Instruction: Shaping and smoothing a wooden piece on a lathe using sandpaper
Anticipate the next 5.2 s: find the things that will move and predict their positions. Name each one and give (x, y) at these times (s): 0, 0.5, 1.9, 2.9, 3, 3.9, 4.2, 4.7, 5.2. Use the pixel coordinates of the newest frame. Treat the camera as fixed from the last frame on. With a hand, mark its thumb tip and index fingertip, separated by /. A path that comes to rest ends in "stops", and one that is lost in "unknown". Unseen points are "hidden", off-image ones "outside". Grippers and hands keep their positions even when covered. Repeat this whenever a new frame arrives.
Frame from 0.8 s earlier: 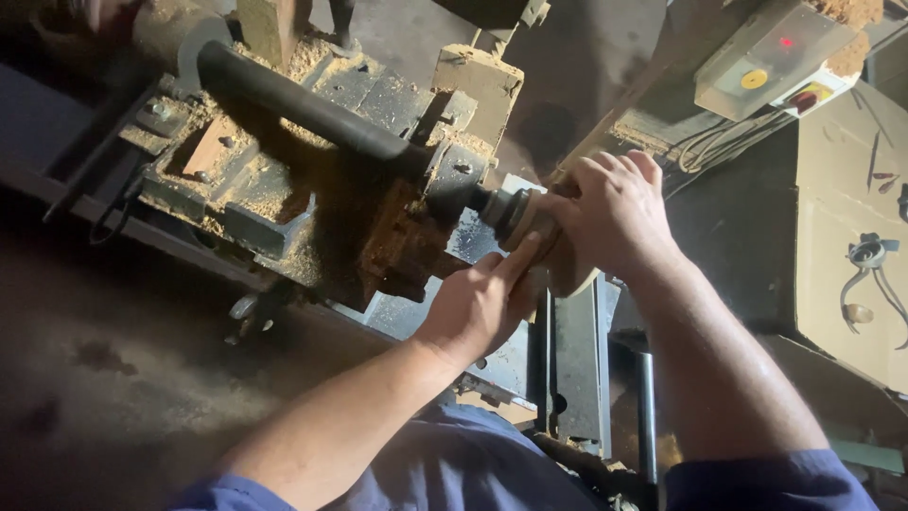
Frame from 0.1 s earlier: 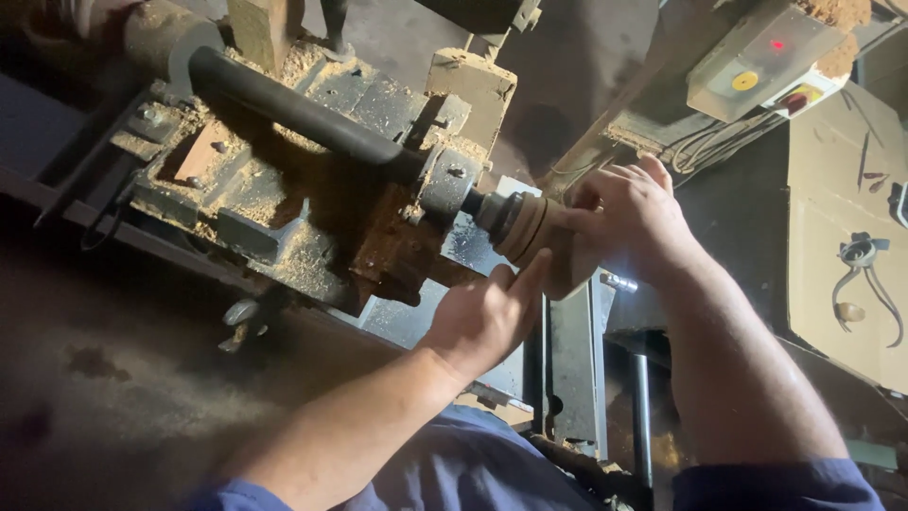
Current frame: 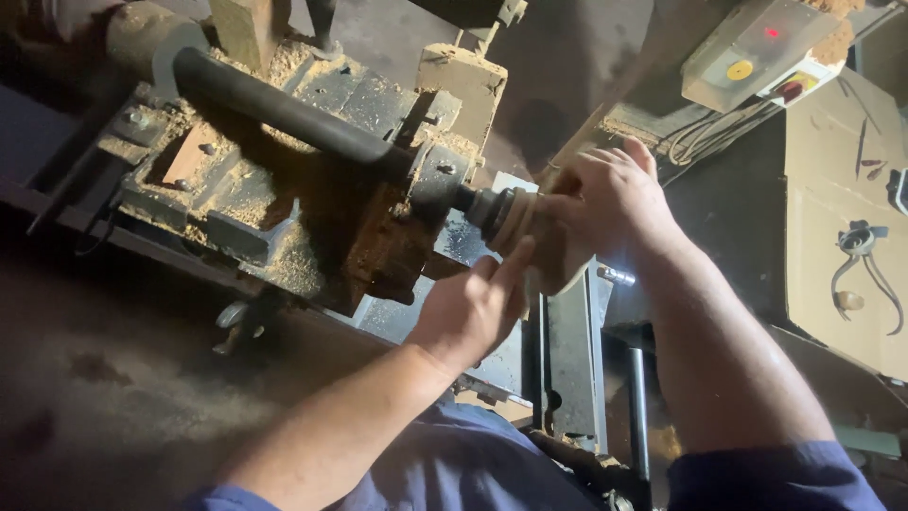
folded strip of sandpaper: (543, 234) (567, 242) (570, 278) (563, 283) (566, 285) (565, 267) (562, 265) (567, 290) hidden
left hand: (507, 288)/(523, 247) (538, 297)/(556, 254) (553, 400)/(557, 393) (545, 412)/(553, 398) (548, 414)/(554, 396) (542, 407)/(544, 397) (539, 414)/(541, 410) (540, 425)/(541, 412) (523, 426)/(530, 407)
right hand: (533, 200)/(557, 194) (562, 214)/(580, 203) (580, 337)/(566, 277) (569, 345)/(562, 285) (572, 345)/(566, 286) (575, 328)/(559, 269) (567, 328)/(557, 269) (575, 344)/(564, 290) (584, 334)/(566, 280)

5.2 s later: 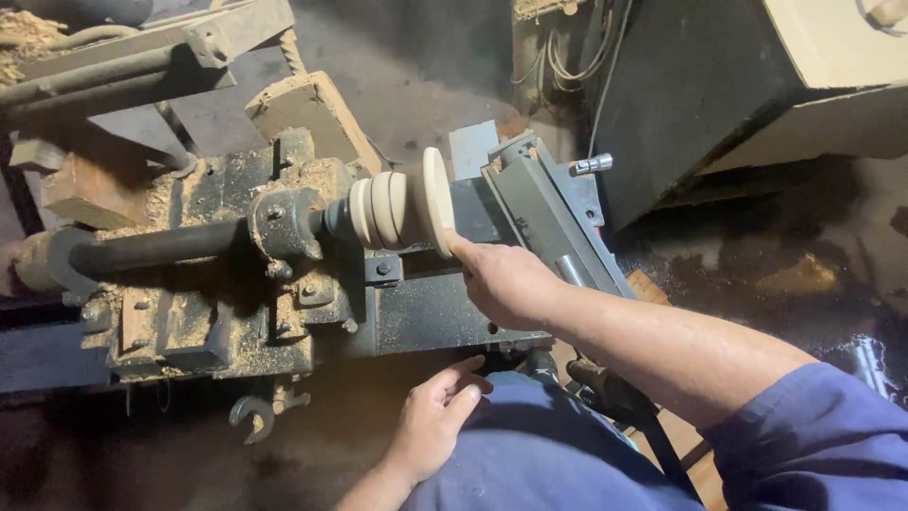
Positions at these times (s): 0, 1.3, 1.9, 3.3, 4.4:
folded strip of sandpaper: hidden (395, 340) (376, 341) (352, 248) hidden
left hand: (473, 390)/(486, 364) (405, 356)/(418, 386) (370, 374)/(373, 347) (356, 298)/(366, 263) (420, 341)/(387, 306)
right hand: (480, 276)/(441, 236) (428, 395)/(398, 322) (389, 320)/(401, 312) (323, 220)/(342, 199) (582, 397)/(578, 364)

